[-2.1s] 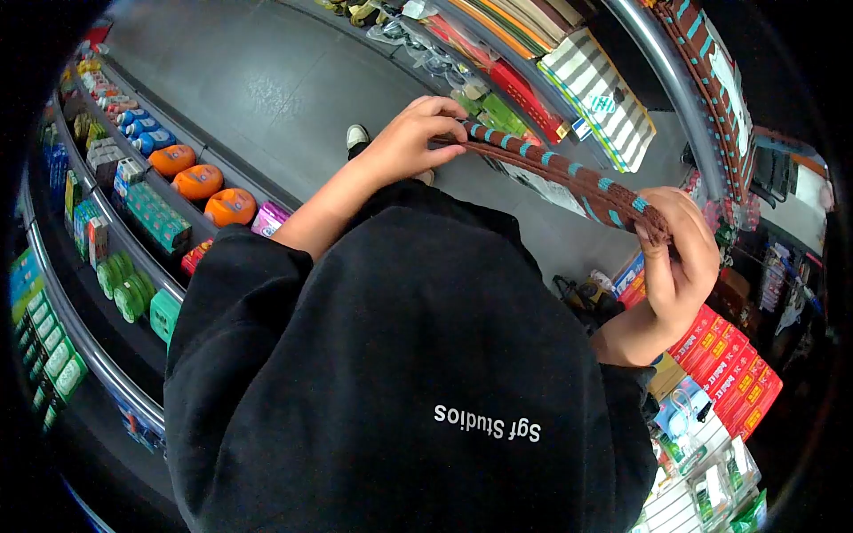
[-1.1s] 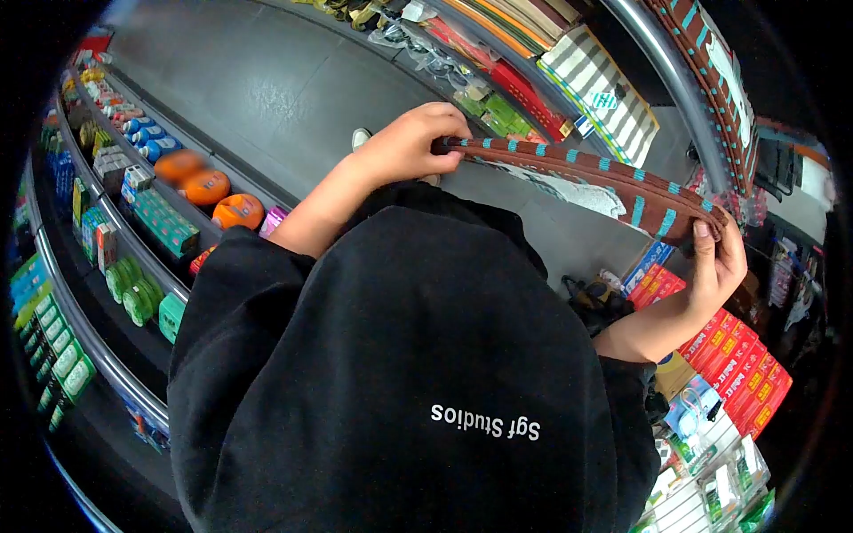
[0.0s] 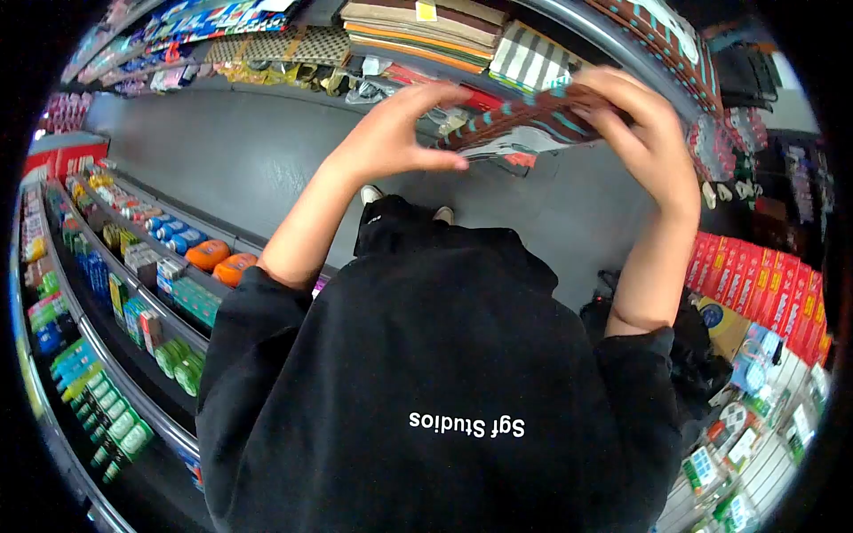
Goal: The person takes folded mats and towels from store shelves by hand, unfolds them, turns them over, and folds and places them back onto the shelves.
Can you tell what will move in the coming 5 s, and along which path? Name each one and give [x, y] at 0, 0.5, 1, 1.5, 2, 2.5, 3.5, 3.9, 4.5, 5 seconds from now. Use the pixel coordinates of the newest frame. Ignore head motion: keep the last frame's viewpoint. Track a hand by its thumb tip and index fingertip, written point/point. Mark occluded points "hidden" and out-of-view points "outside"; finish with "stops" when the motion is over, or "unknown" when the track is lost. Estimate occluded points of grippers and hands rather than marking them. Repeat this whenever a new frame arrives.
brown and blue striped puppy towel: [526, 127] [526, 91] [461, 28] [475, 73] [658, 89] outside [663, 10] stops
left hand: [459, 166]/[467, 96] [524, 42]/[529, 33] outside [315, 13]/outside [493, 1]/outside outside outside outside outside outside
right hand: [590, 109]/[580, 85] [614, 63]/[635, 43] [508, 124]/[472, 109] [585, 131]/[569, 125] [756, 179]/[752, 165] [716, 60]/[717, 70] [726, 99]/[727, 119] [727, 90]/[727, 101] [735, 86]/[734, 93] [723, 94]/[727, 106]

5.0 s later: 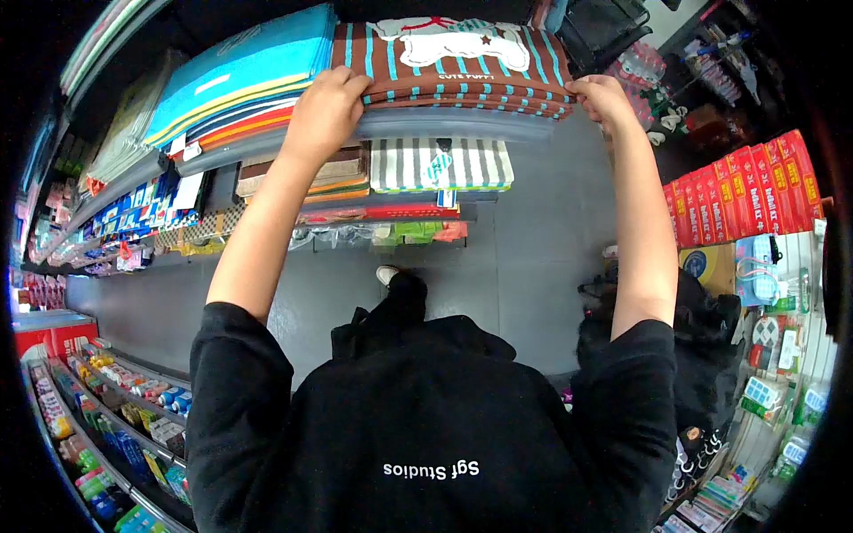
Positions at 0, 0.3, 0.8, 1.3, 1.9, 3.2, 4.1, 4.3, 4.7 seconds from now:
brown and blue striped puppy towel: [453, 55] [454, 55] [453, 55] [471, 32] hidden [444, 56] [329, 81] stops
left hand: [355, 98]/[366, 80] [354, 95]/[364, 80] [344, 94]/[352, 78] [301, 30]/[301, 12] outside [408, 88]/[379, 56] [260, 187]/[264, 175] [182, 187]/[186, 173] [68, 221]/[67, 210]
right hand: [567, 81]/[577, 90] [571, 85]/[579, 93] [571, 78]/[584, 96] [659, 36]/[654, 48] [642, 15]/[626, 7] [507, 91]/[523, 62] [525, 181]/[530, 172] [478, 168]/[482, 158] [171, 109]/[184, 94]

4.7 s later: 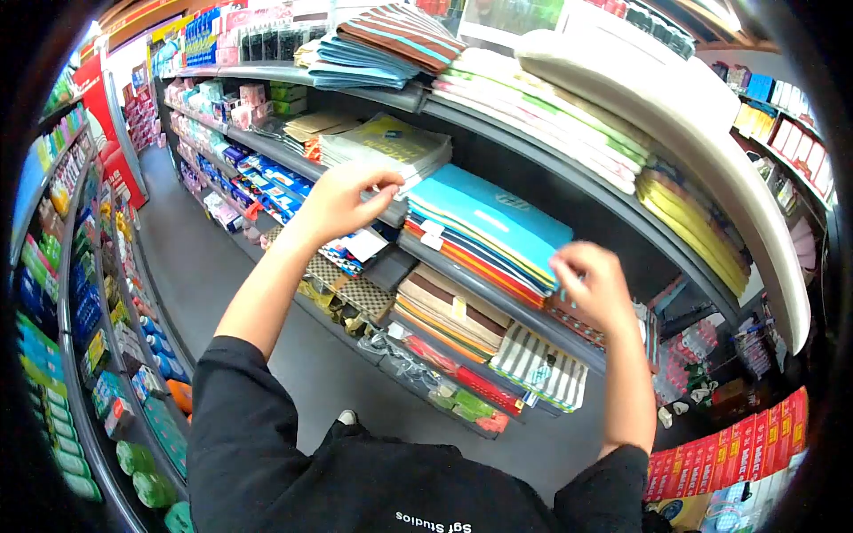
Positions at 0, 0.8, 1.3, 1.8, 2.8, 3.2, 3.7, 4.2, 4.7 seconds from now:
brown and blue striped puppy towel: [400, 35] [425, 37] [435, 129] [398, 373] [368, 368] [343, 354] [344, 336] [362, 348] [370, 341]
left hand: [394, 190]/[398, 181] [350, 33]/outside [400, 185]/[408, 128] [387, 328]/[397, 320] [300, 310]/[303, 303] [263, 271]/[269, 267] [263, 198]/[270, 200] [327, 266]/[323, 272] [369, 318]/[374, 318]
right hand: [558, 265]/[560, 260] outside [354, 174]/[379, 176] [451, 370]/[444, 369] [468, 432]/[472, 425] [464, 443]/[467, 433] [478, 462]/[479, 460] [450, 378]/[444, 381] [379, 320]/[370, 322]

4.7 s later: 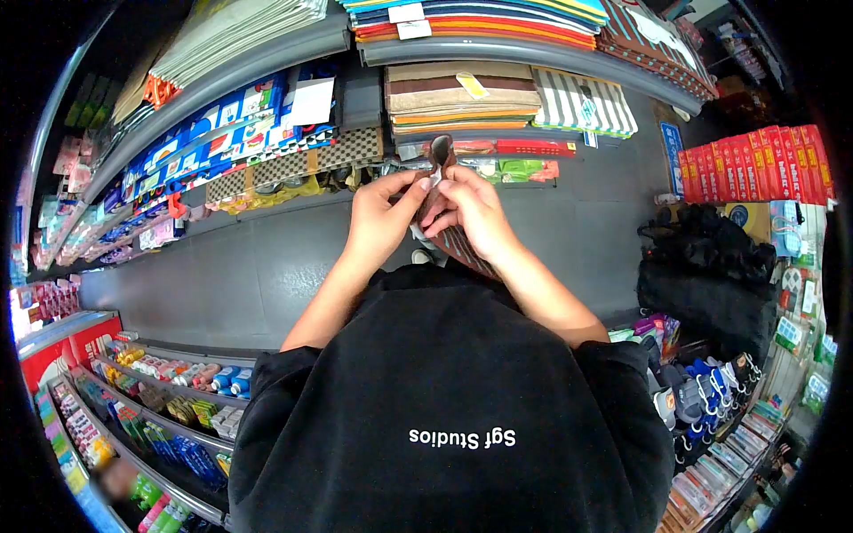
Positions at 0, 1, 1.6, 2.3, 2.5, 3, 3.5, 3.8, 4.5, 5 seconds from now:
brown and blue striped puppy towel: [444, 207] [425, 203] [428, 192] [427, 198] [420, 208] [349, 222] [321, 243] [351, 181] [398, 157] [422, 178]
left hand: [425, 184]/[426, 177] [414, 175]/[421, 164] [403, 175]/[413, 165] [388, 183]/[402, 171] [361, 196]/[382, 184] [215, 216]/[229, 194] [185, 258]/[196, 229] [191, 212]/[197, 189] [239, 164]/[243, 147] [387, 171]/[373, 151]
right hand: [443, 177]/[432, 188] [448, 216]/[444, 207] [439, 361]/[435, 365] [488, 201]/[480, 181] [500, 188]/[480, 163] [503, 197]/[500, 167] [428, 198]/[422, 183] [512, 120]/[510, 109] [559, 105]/[561, 98] [485, 177]/[491, 137]

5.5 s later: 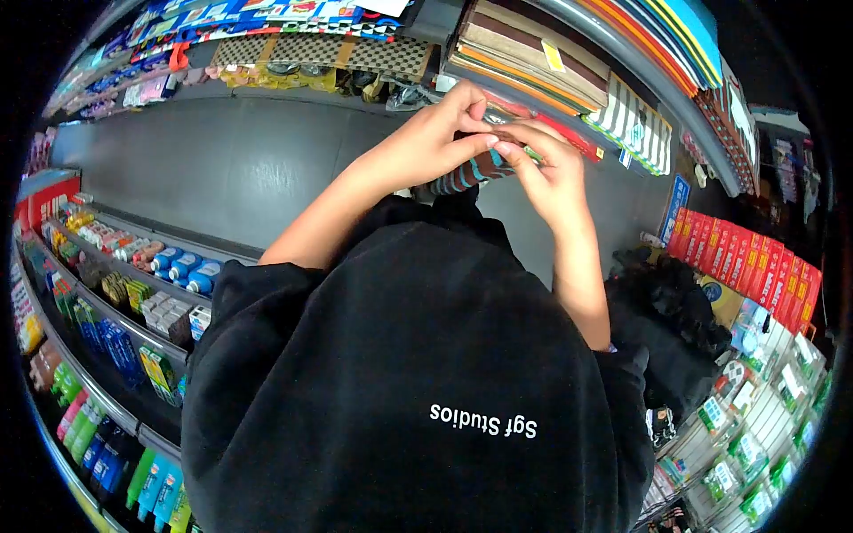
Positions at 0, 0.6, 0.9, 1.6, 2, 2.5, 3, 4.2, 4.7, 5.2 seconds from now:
brown and blue striped puppy towel: [473, 164] [521, 178] [543, 179] [560, 195] [571, 196] [582, 209] [572, 202] [485, 108] [523, 100] [533, 118]
left hand: [488, 138]/[476, 116] [453, 146]/[440, 132] [456, 149]/[450, 139] [466, 141]/[467, 128] [455, 154]/[452, 126] [442, 168]/[436, 150] [432, 169]/[432, 140] [402, 17]/[403, 4] outside [527, 90]/[519, 74]
right hand: [501, 147]/[503, 131] [596, 194]/[605, 176] [640, 207]/[650, 185] [678, 231]/[684, 213] [716, 234]/[718, 218] [731, 256]/[737, 238] [689, 232]/[694, 219] [565, 172]/[566, 165] [639, 141]/[632, 136] [551, 114]/[562, 93]

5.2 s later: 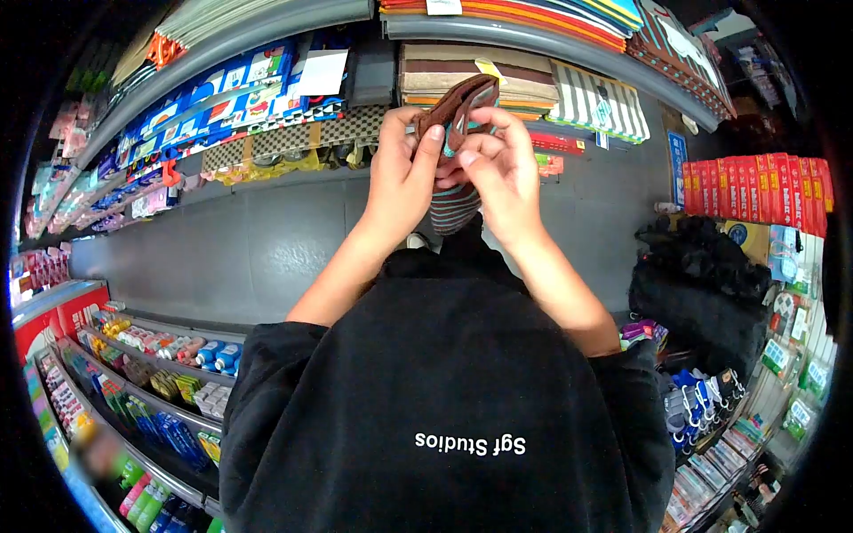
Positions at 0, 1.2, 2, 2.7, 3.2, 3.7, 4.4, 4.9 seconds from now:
brown and blue striped puppy towel: [453, 153] [454, 166] [472, 177] [461, 201] [485, 204] [512, 211] [548, 216] [581, 208]
left hand: [438, 130]/[429, 118] [387, 148]/[394, 135] [412, 156]/[410, 136] [467, 189]/[467, 170] [411, 204]/[409, 191] [428, 203]/[425, 191] [445, 226]/[448, 205] [455, 220]/[451, 207]
right hand: [463, 144]/[470, 118] [535, 166]/[537, 155] [562, 177]/[556, 151] [480, 193]/[477, 166] [561, 210]/[550, 188] [596, 210]/[590, 185] [684, 213]/[684, 183] [721, 209]/[725, 184]

